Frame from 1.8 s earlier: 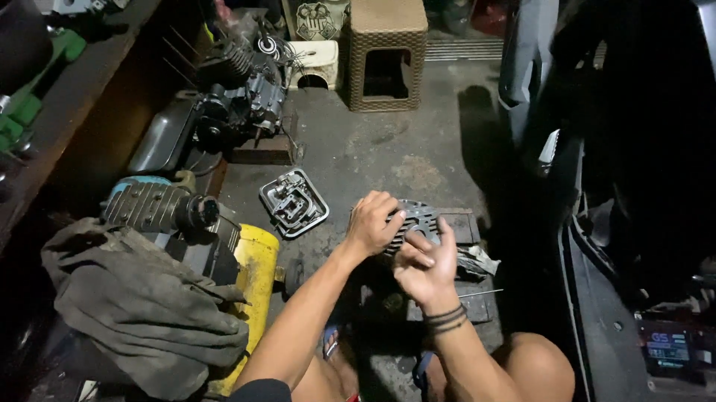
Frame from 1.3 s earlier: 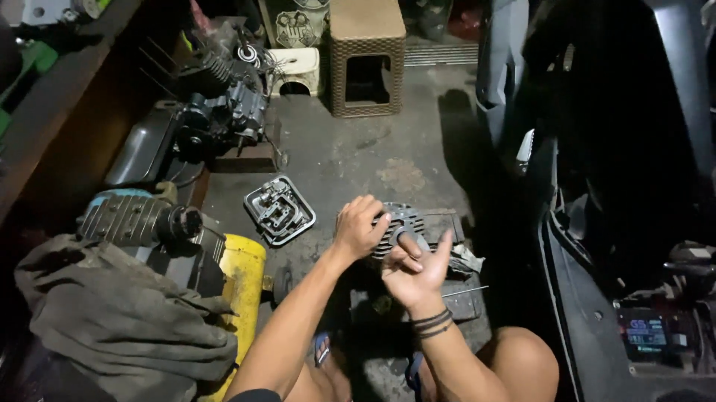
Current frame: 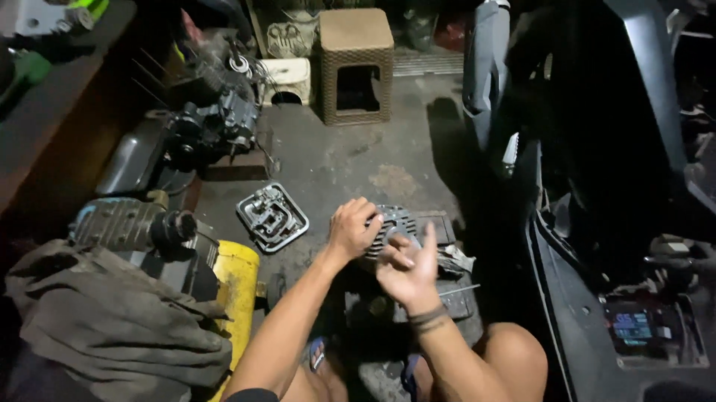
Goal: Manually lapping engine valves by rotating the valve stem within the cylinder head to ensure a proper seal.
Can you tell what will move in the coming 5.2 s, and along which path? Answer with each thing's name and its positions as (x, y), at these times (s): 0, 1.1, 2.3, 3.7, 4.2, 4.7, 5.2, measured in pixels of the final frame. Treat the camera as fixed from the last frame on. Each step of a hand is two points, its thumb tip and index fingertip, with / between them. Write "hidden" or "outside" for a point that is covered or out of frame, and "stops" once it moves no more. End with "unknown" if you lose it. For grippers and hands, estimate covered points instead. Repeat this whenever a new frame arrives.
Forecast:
right hand: (433, 222)/(411, 244) (436, 226)/(419, 242) (437, 228)/(428, 262) (410, 243)/(413, 245) (410, 244)/(416, 246) (410, 248)/(415, 254) (410, 241)/(416, 246)

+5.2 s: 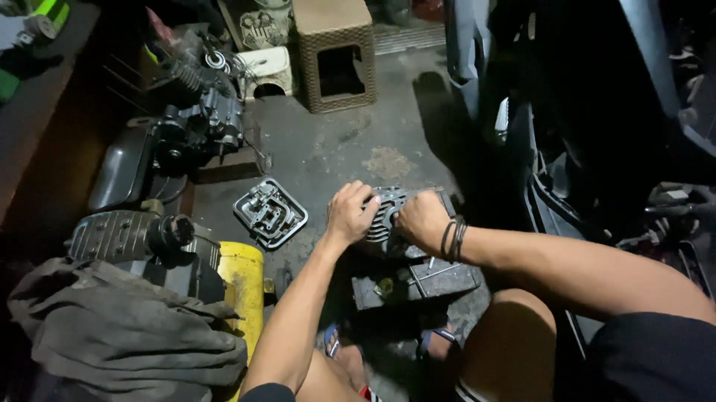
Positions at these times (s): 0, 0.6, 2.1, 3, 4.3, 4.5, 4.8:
right hand: (411, 219)/(417, 223) (409, 219)/(417, 222) (413, 218)/(417, 227) (409, 221)/(414, 227) (410, 228)/(419, 229) (405, 223)/(414, 226) (394, 235)/(410, 231)

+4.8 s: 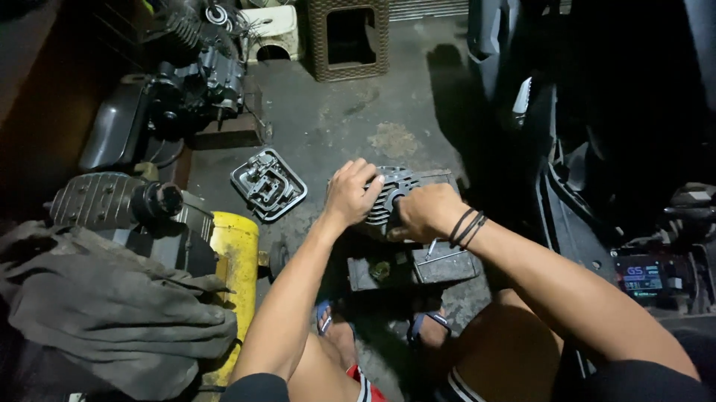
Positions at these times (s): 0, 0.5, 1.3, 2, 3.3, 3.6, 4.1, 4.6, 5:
right hand: (401, 223)/(418, 220) (397, 237)/(418, 222) (403, 229)/(425, 227) (400, 234)/(422, 230) (403, 229)/(423, 227) (395, 239)/(425, 226) (390, 239)/(419, 223) (399, 243)/(425, 226) (389, 238)/(423, 230)

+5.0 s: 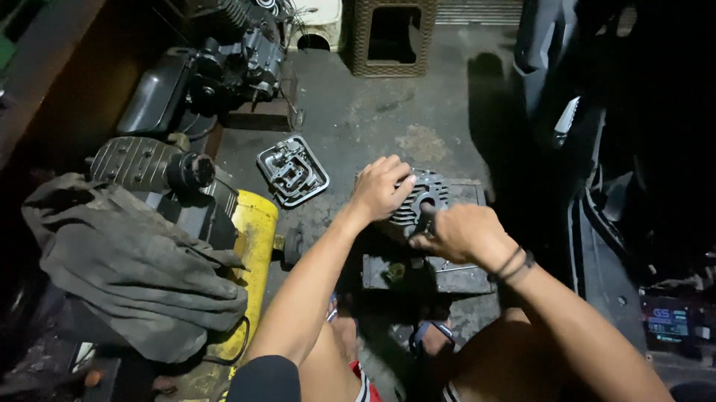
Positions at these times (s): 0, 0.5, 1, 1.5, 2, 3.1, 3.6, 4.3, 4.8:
finned metal cylinder head: (417, 200) (419, 199) (418, 205) (419, 202) (418, 203) (441, 208) (441, 208) (422, 196) (420, 201)
left hand: (415, 179)/(403, 182) (417, 180)/(407, 181) (416, 179)/(403, 182) (418, 181)/(406, 181) (413, 181)/(405, 181) outside (464, 175)/(457, 159) (424, 161)/(420, 161) (420, 163)/(419, 164)
right hand: (414, 238)/(449, 235) (410, 236)/(435, 221) (413, 243)/(433, 223) (409, 235)/(435, 220) (414, 251)/(430, 221) (429, 256)/(436, 207) (425, 253)/(444, 236) (429, 219)/(447, 227) (421, 239)/(450, 237)

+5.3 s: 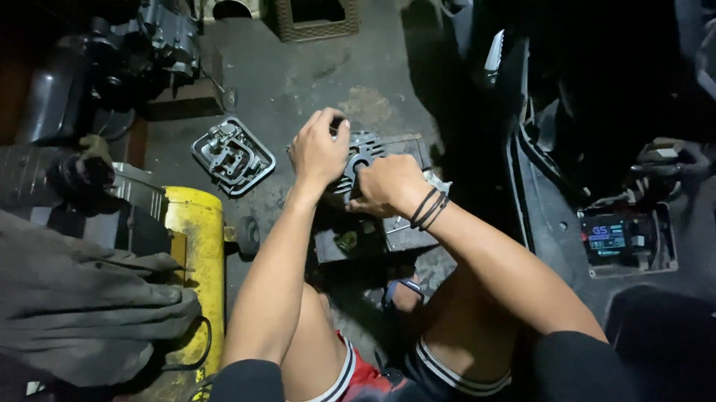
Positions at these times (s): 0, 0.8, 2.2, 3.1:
left hand: (345, 124)/(343, 120) (341, 125)/(341, 127) (343, 159)/(332, 138) (342, 161)/(328, 142)
right hand: (357, 200)/(383, 188) (358, 211)/(386, 204) (375, 197)/(377, 166) (339, 199)/(385, 187)

